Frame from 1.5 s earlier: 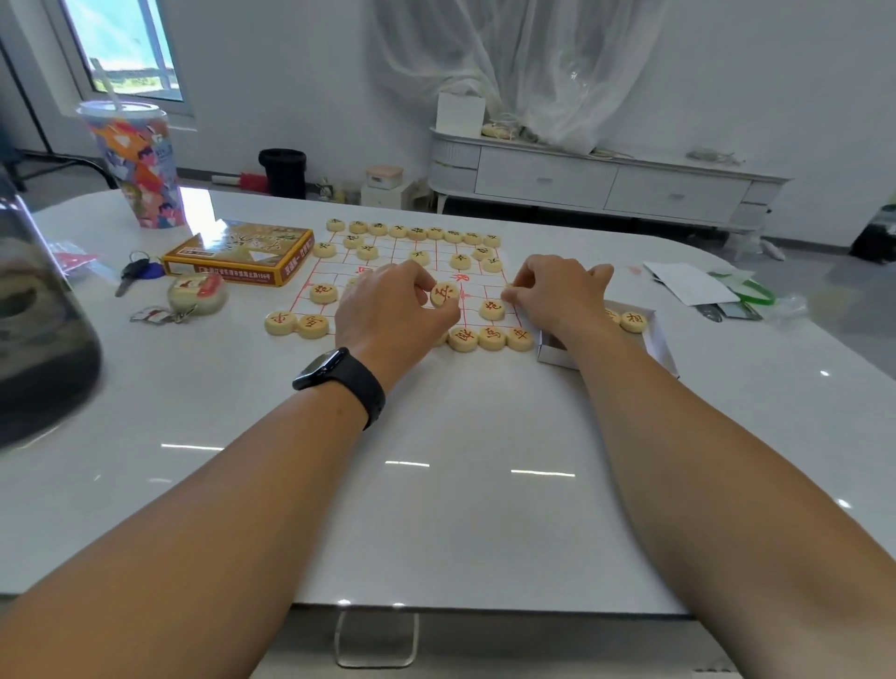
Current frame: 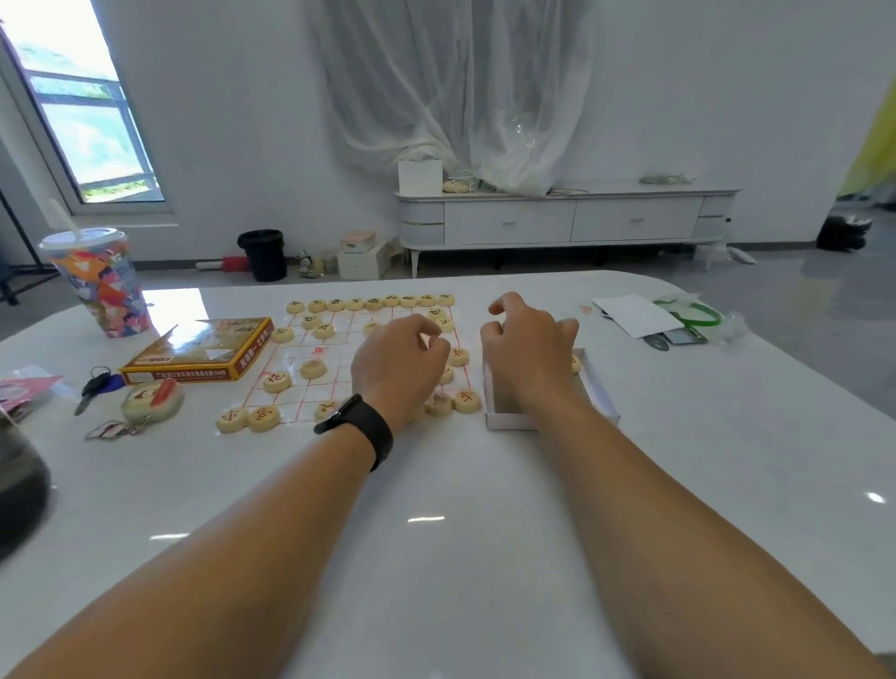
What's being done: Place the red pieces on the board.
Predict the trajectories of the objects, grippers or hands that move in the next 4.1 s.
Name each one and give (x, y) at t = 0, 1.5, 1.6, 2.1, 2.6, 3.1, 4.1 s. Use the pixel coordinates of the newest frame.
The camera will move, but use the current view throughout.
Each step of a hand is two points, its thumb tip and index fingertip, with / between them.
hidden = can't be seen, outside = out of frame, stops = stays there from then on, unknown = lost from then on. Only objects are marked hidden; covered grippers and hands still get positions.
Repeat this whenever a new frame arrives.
round wooden red chess piece: hidden (560, 352) (555, 345) (544, 359) hidden hidden (405, 359)
round wooden red chess piece: (541, 378) (541, 378) (541, 378) (538, 380) (469, 362) (482, 353) (326, 387)
left hand: (436, 339)/(439, 332) (459, 383)/(475, 384) (457, 386)/(475, 387) (457, 384)/(474, 387) (488, 386)/(464, 356) (472, 377)/(458, 350) (347, 380)/(328, 374)
right hand: (495, 315)/(493, 305) (546, 358)/(552, 336) (544, 352)/(552, 335) (541, 363)/(542, 356) (468, 361)/(478, 347) (479, 357)/(488, 340) (388, 355)/(406, 351)

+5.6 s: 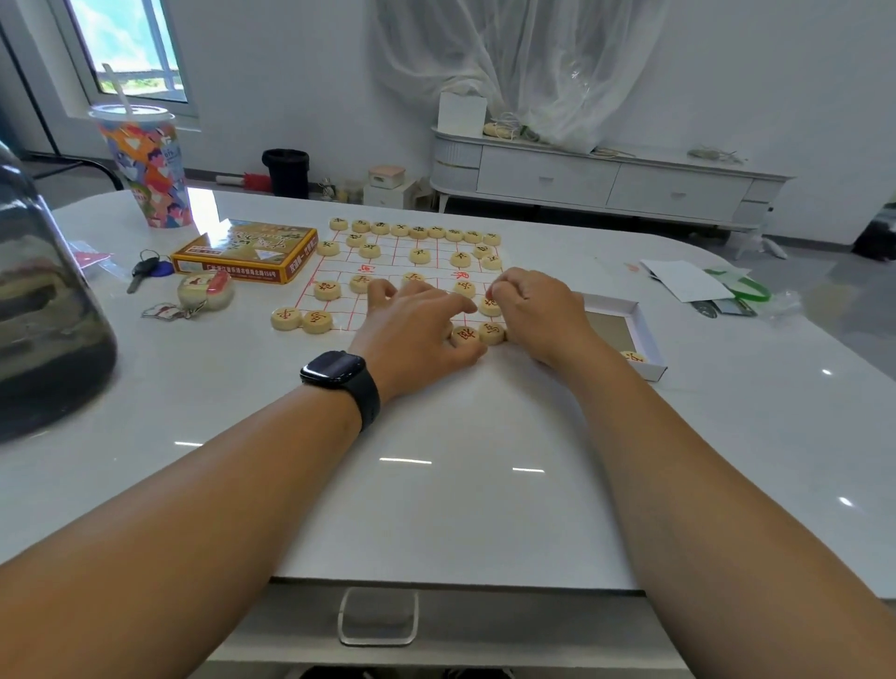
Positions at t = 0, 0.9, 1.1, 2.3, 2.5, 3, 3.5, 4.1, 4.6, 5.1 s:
round wooden red chess piece: hidden (503, 290) (495, 276) (401, 307) (341, 289) (348, 322) hidden hidden hidden hidden
left hand: (485, 333)/(475, 302) (475, 300)/(465, 269) (389, 248)/(390, 236) (409, 317)/(405, 289) (356, 290)/(342, 275) (363, 318)/(348, 304) (387, 313)/(388, 298) (387, 313)/(387, 308) (406, 329)/(423, 313) (401, 334)/(421, 310)
right hand: (503, 284)/(487, 297) (484, 290)/(483, 280) (476, 291)/(483, 252) (423, 320)/(414, 261) (422, 308)/(420, 256) (414, 317)/(409, 289) (403, 334)/(400, 321) (401, 329)/(394, 311) (461, 318)/(434, 282) (457, 320)/(419, 288)

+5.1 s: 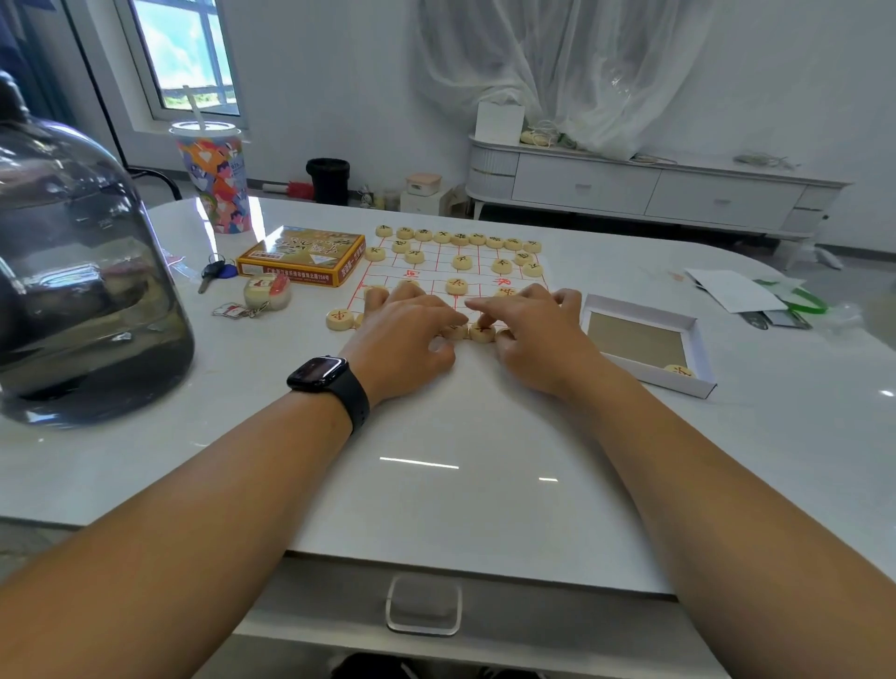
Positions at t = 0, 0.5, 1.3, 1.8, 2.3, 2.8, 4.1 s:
white chess box tray: (644, 344) (644, 344) (683, 360) (676, 363) (654, 368) (650, 373) (634, 340)
round wooden red chess piece: (678, 371) (678, 371) (678, 371) (678, 371) (688, 386) (690, 387) (559, 270)
left hand: (448, 337)/(467, 314) (471, 321)/(481, 320) (711, 369)/(672, 364) (691, 358)/(667, 367) (695, 384)/(679, 381) (686, 392)/(689, 386) (510, 228)/(515, 245)
right hand: (502, 325)/(466, 294) (549, 315)/(521, 290) (704, 318)/(677, 306) (689, 328)/(665, 323) (683, 331)/(662, 329) (683, 332)/(662, 331) (551, 282)/(564, 257)

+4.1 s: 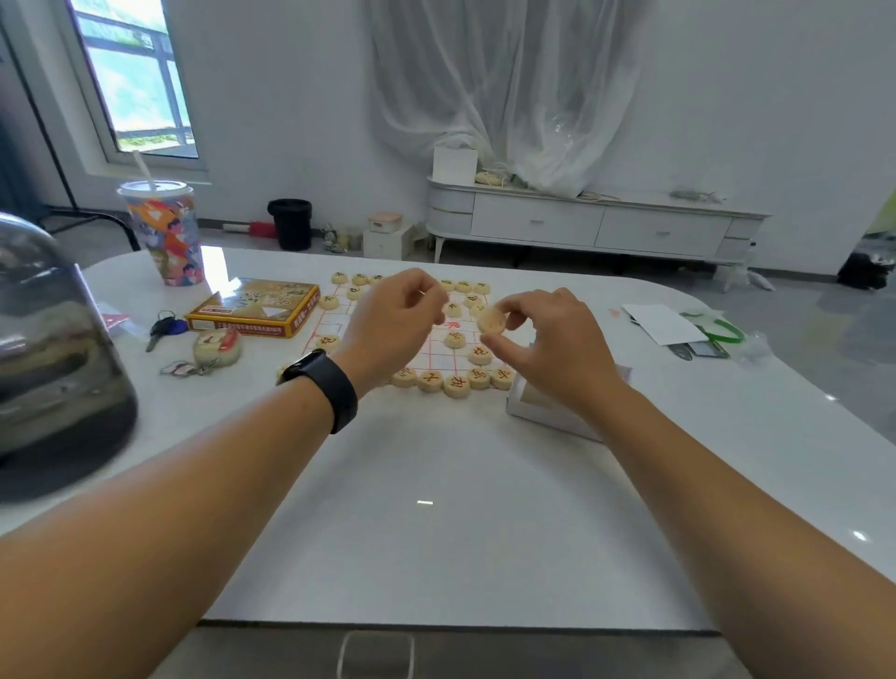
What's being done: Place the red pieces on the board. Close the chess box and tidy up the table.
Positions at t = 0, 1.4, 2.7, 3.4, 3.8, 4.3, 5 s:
orange chess box lid: (255, 305) (255, 305) (242, 289) (365, 326) (484, 363) (574, 335) (577, 388)
round wooden red chess piece: (490, 321) (313, 331) stops
left hand: (440, 286)/(446, 300) (203, 333)/(218, 341) (212, 335)/(225, 338) (325, 325)/(331, 320) (435, 349)/(429, 337) (532, 314)/(518, 287) (536, 360)/(523, 332)
right hand: (482, 332)/(494, 308) (299, 313)/(325, 319) (261, 292)/(281, 293) (422, 340)/(431, 312) (550, 378)/(542, 373) (623, 338)/(615, 320) (631, 353)/(623, 356)

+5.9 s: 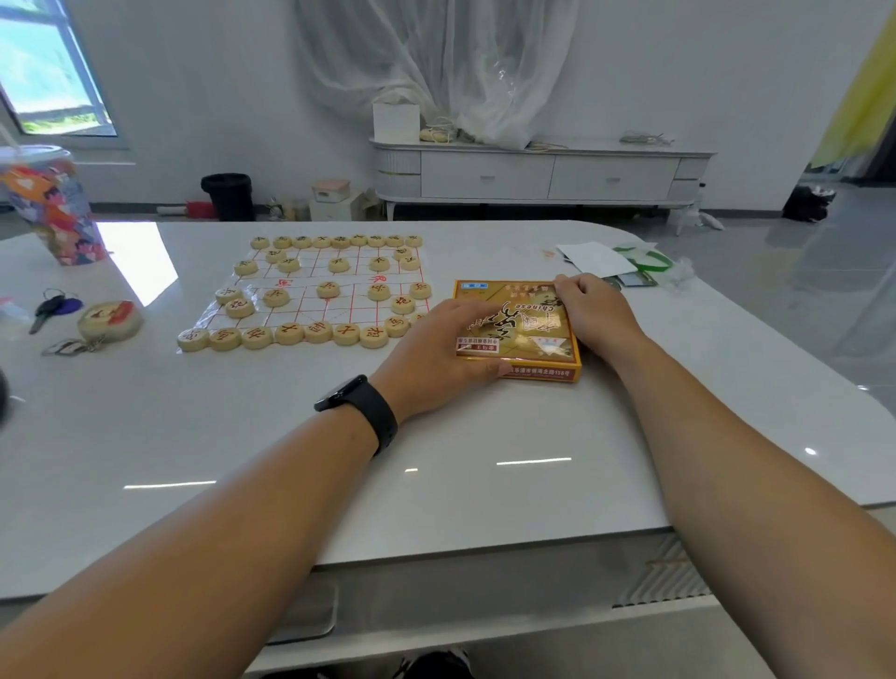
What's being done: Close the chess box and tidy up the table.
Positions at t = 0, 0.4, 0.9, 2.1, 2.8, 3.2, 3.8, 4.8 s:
white chess box tray: (491, 325) (491, 325) (526, 375) hidden hidden hidden hidden hidden
left hand: (506, 364)/(498, 300) (506, 353)/(494, 307) (507, 354)/(499, 316) (528, 360)/(502, 305) (128, 338)/(124, 313) outside outside (146, 330)/(137, 345)
right hand: (560, 273)/(554, 296) (556, 271)/(555, 301) (552, 288)/(553, 313) (528, 311)/(522, 296) (170, 302)/(198, 299) outside outside (298, 298)/(312, 291)

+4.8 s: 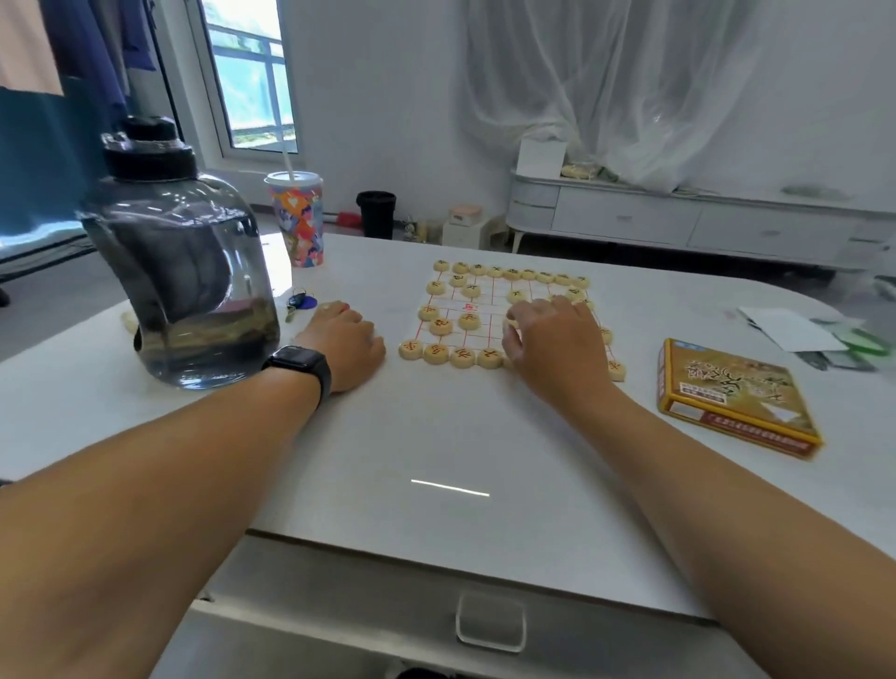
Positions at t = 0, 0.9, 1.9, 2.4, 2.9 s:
left hand: (379, 334)/(362, 344) (618, 105)/(616, 70) (572, 351)/(569, 338) (585, 398)/(587, 369) (579, 396)/(589, 355)
right hand: (513, 328)/(521, 322) (680, 74)/(701, 119) (622, 321)/(608, 319) (616, 371)/(585, 353) (642, 370)/(613, 352)

